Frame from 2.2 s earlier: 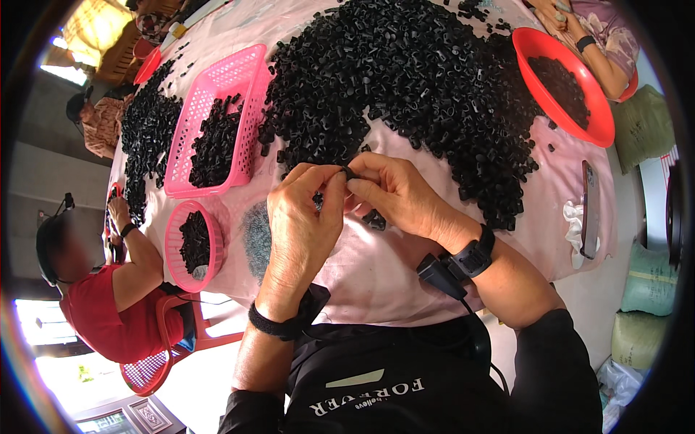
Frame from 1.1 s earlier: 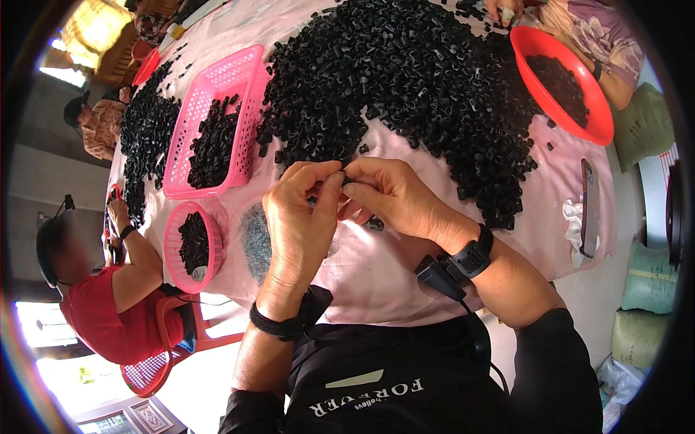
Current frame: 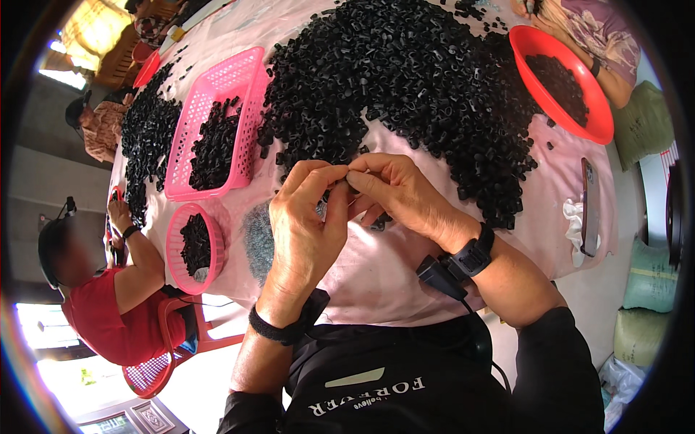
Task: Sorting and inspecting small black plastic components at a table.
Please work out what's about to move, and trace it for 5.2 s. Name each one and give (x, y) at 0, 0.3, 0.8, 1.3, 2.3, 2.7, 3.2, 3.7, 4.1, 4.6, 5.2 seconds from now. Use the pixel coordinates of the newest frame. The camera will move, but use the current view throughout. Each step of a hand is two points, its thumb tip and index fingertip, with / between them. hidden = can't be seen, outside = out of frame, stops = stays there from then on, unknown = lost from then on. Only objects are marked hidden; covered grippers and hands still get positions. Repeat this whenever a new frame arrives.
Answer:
small black plastic clip: (350, 182) (351, 183) (347, 183) (264, 130) hidden hidden hidden hidden hidden hidden hidden
left hand: (338, 185)/(344, 171) (354, 196)/(348, 157) (354, 194)/(347, 164) (278, 139)/(266, 123) unknown
right hand: (348, 178)/(340, 187) (349, 172)/(341, 187) (350, 176)/(348, 195) (379, 131)/(365, 146) (368, 157)/(365, 157) (371, 161)/(367, 161) (380, 170)/(371, 173) (383, 179)/(372, 166) (359, 197)/(347, 182) (348, 216)/(340, 208) (331, 222)/(309, 209)

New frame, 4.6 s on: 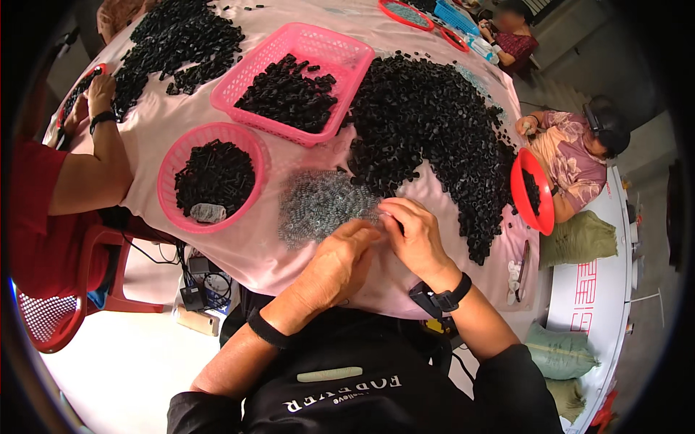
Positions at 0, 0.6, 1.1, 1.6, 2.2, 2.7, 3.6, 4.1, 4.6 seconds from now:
small black plastic clip: hidden hidden hidden hidden hidden hidden (393, 181) (381, 201) (373, 202)
left hand: (372, 251)/(378, 238) (360, 242)/(365, 232) (369, 254)/(376, 246) (369, 255)/(373, 246) (367, 253)/(372, 246) (368, 253)/(372, 246) (367, 251)/(372, 244) (369, 253)/(373, 242) (369, 258)/(378, 247)
right hand: (387, 216)/(384, 208) (373, 216)/(361, 197) (379, 199)/(369, 181) (381, 196)/(373, 176) (375, 195)/(362, 172) (371, 188)/(357, 172) (399, 180)/(389, 179) (388, 200)/(383, 198) (381, 199)/(377, 197)

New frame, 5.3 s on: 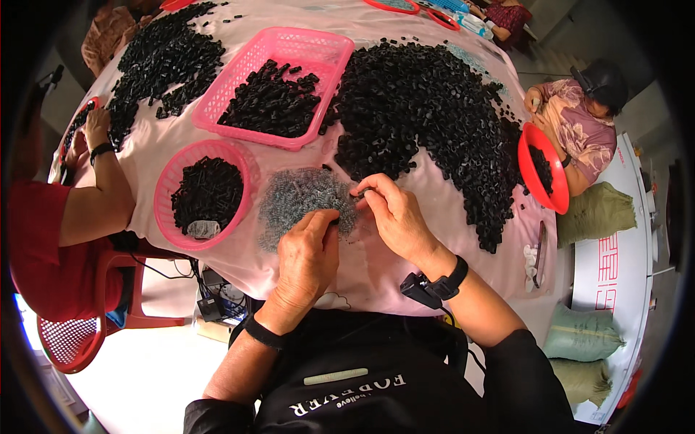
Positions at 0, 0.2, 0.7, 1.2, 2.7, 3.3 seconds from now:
small black plastic clip: (362, 194) (364, 195) (371, 196) (402, 172) (417, 158) (426, 155)
small black plastic clip: (335, 221) (334, 222) (349, 223) hidden hidden hidden
left hand: (332, 229)/(336, 214) (334, 229)/(336, 214) (343, 230)/(345, 215) (365, 243)/(369, 235) (369, 206)/(374, 186) (382, 191)/(390, 173)
right hand: (370, 190)/(361, 188) (373, 192)/(363, 189) (376, 191)/(370, 192) (406, 173)/(397, 171) (419, 162)/(410, 158) (433, 158)/(422, 153)

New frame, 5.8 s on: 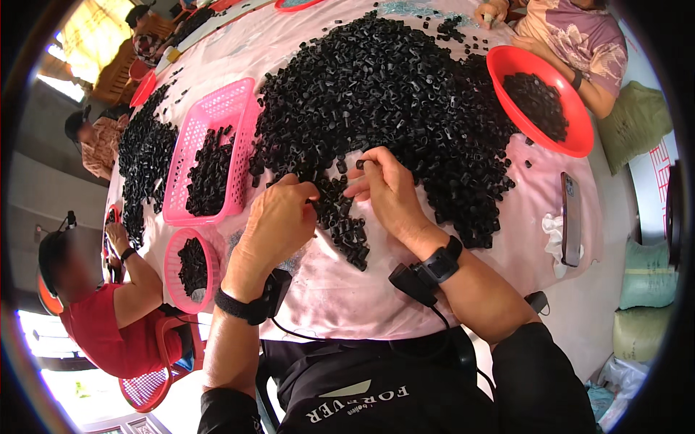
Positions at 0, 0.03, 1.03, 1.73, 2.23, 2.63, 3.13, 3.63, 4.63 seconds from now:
small black plastic clip: (359, 164) (361, 163) (360, 164) (358, 168) (354, 172) (350, 175) (340, 185) (343, 178) (360, 165)
left hand: (306, 206)/(319, 196) (305, 206)/(317, 195) (315, 195)/(327, 176) (314, 220)/(331, 205) (317, 227)/(331, 213) (312, 210)/(326, 188) (307, 211)/(319, 195) (318, 236)/(327, 226) (299, 248)/(300, 241)
right hand: (368, 159)/(359, 163) (369, 159)/(359, 163) (366, 160)/(357, 163) (363, 163)/(355, 166) (360, 165)/(351, 169) (357, 170)/(347, 174) (343, 179)/(338, 177) (348, 177)/(343, 174) (363, 167)/(357, 165)

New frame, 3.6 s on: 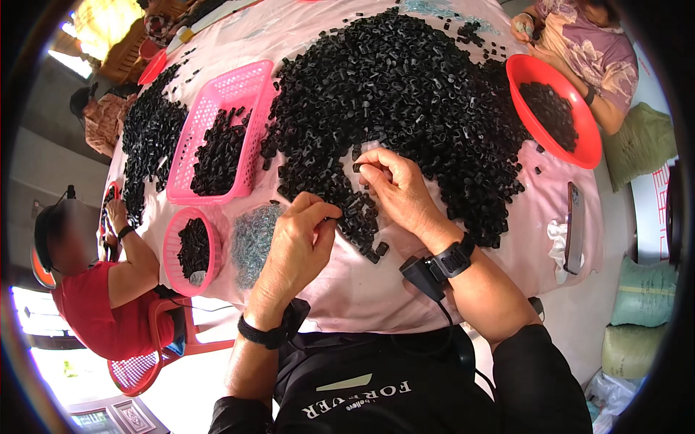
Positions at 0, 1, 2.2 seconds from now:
small black plastic clip: (356, 167) (374, 156) (340, 189)
left hand: (328, 223)/(338, 214) (306, 235)/(308, 228) (328, 190)/(331, 179)
right hand: (361, 167)/(356, 163) (377, 158)/(371, 156) (344, 190)/(338, 189)

